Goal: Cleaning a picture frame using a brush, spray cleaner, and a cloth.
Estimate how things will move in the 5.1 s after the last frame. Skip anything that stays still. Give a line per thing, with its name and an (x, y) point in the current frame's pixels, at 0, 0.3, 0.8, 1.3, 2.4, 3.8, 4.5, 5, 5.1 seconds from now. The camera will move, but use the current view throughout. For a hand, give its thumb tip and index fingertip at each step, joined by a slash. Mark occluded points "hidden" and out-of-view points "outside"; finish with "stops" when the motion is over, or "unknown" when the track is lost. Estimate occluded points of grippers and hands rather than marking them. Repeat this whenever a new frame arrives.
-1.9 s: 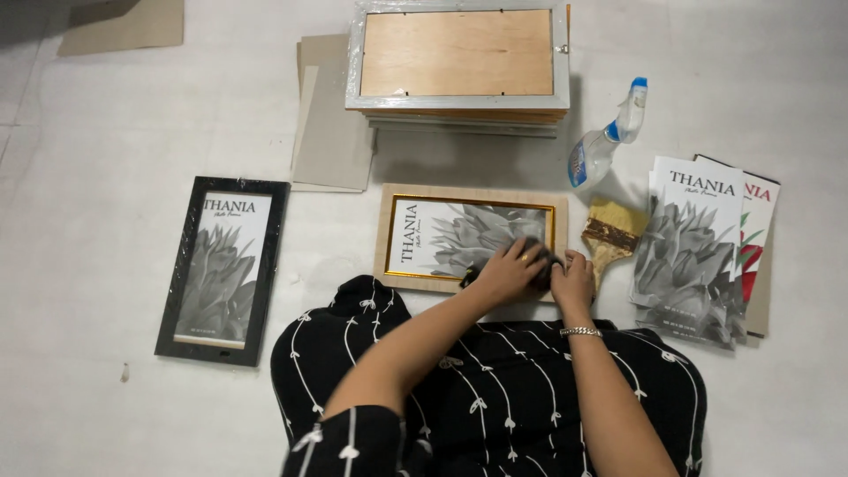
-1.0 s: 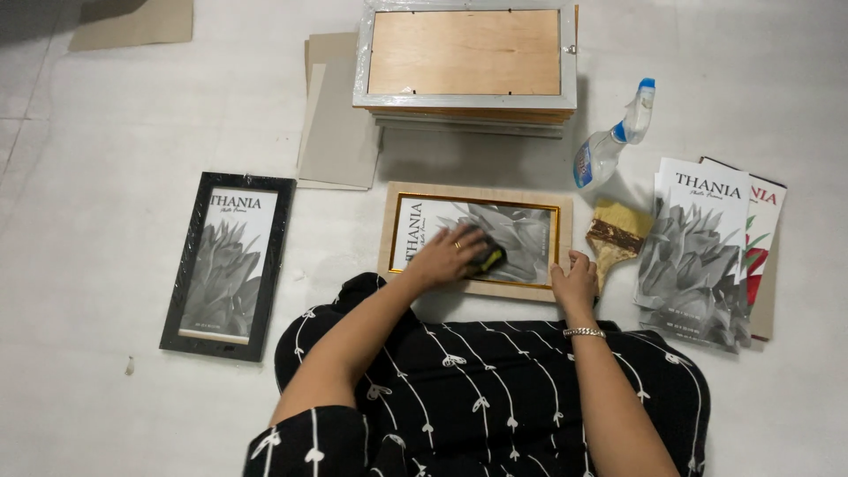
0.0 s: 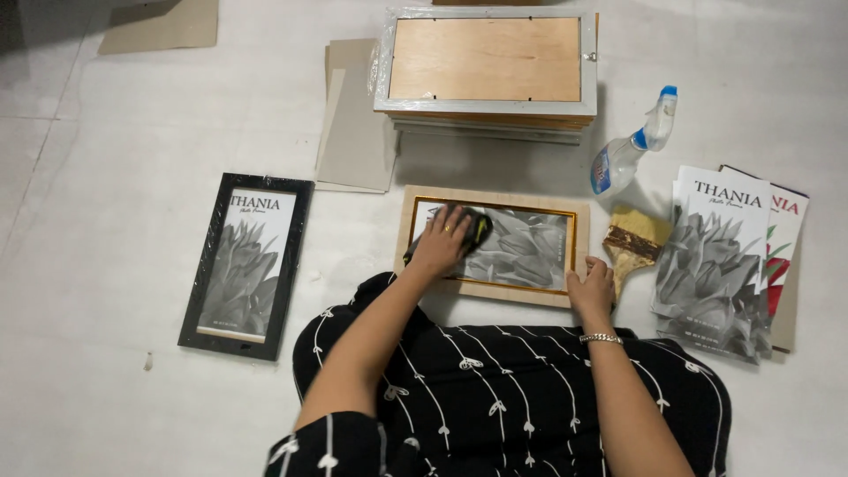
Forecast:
dark cloth with yellow markings: (464, 231) (448, 260) (444, 219) (444, 236) (520, 263) (567, 233) (561, 231) (545, 271) (523, 271)
left hand: (464, 248)/(469, 216) (437, 282)/(452, 248) (443, 238)/(440, 207) (434, 251)/(440, 222) (522, 287)/(531, 251) (559, 245)/(572, 229) (549, 240)/(566, 224) (544, 290)/(552, 267) (523, 289)/(529, 266)

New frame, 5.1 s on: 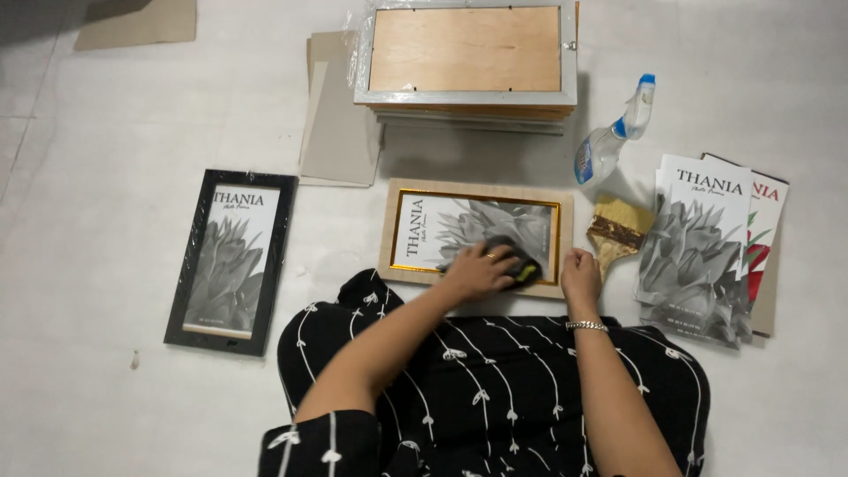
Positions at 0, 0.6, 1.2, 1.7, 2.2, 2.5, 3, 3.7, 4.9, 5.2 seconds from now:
dark cloth with yellow markings: (509, 264) (430, 251) (486, 234) (447, 217) (546, 223) (489, 217) (418, 206) (433, 213) (520, 263) (520, 221)
left hand: (509, 281)/(515, 258) (431, 265)/(443, 239) (484, 249)/(495, 227) (451, 233)/(456, 206) (549, 242)/(553, 211) (489, 233)/(496, 206) (422, 217)/(413, 194) (437, 224)/(440, 201) (518, 274)/(532, 259) (527, 233)/(537, 209)

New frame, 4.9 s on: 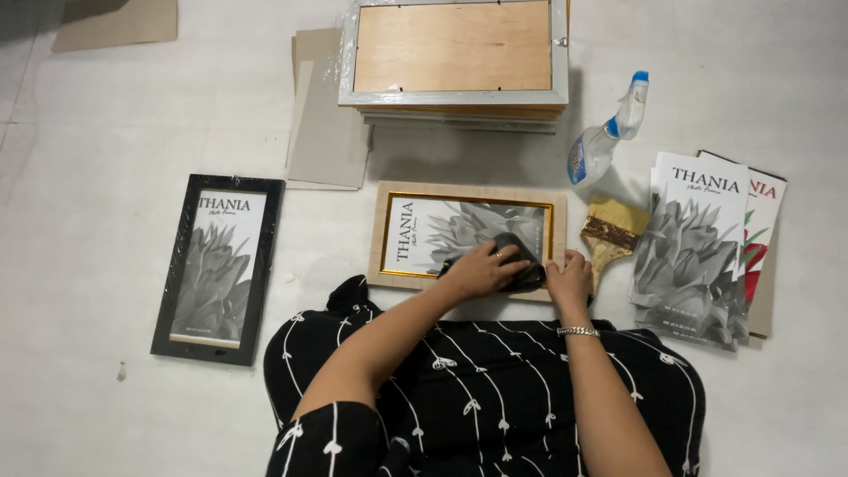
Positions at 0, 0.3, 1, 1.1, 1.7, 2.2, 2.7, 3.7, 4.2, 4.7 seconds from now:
dark cloth with yellow markings: (514, 264) (513, 221) (534, 225) (534, 224) (519, 267) (513, 256) (481, 211) (440, 261) (421, 203) (418, 247)
left hand: (512, 276)/(526, 260) (521, 233)/(531, 209) (537, 234)/(548, 214) (542, 232)/(551, 211) (528, 283)/(542, 267) (516, 271)/(529, 248) (477, 226)/(489, 203) (429, 280)/(448, 255) (419, 222)/(422, 194) (406, 257)/(418, 237)

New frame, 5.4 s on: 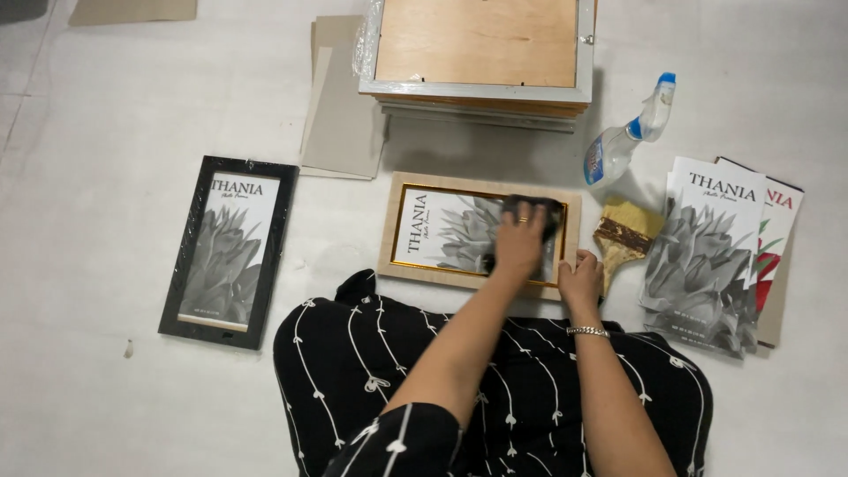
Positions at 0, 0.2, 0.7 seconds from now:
dark cloth with yellow markings: (529, 223) (554, 234) (418, 213)
left hand: (535, 232)/(542, 207) (556, 258)/(568, 226) (417, 229)/(427, 204)

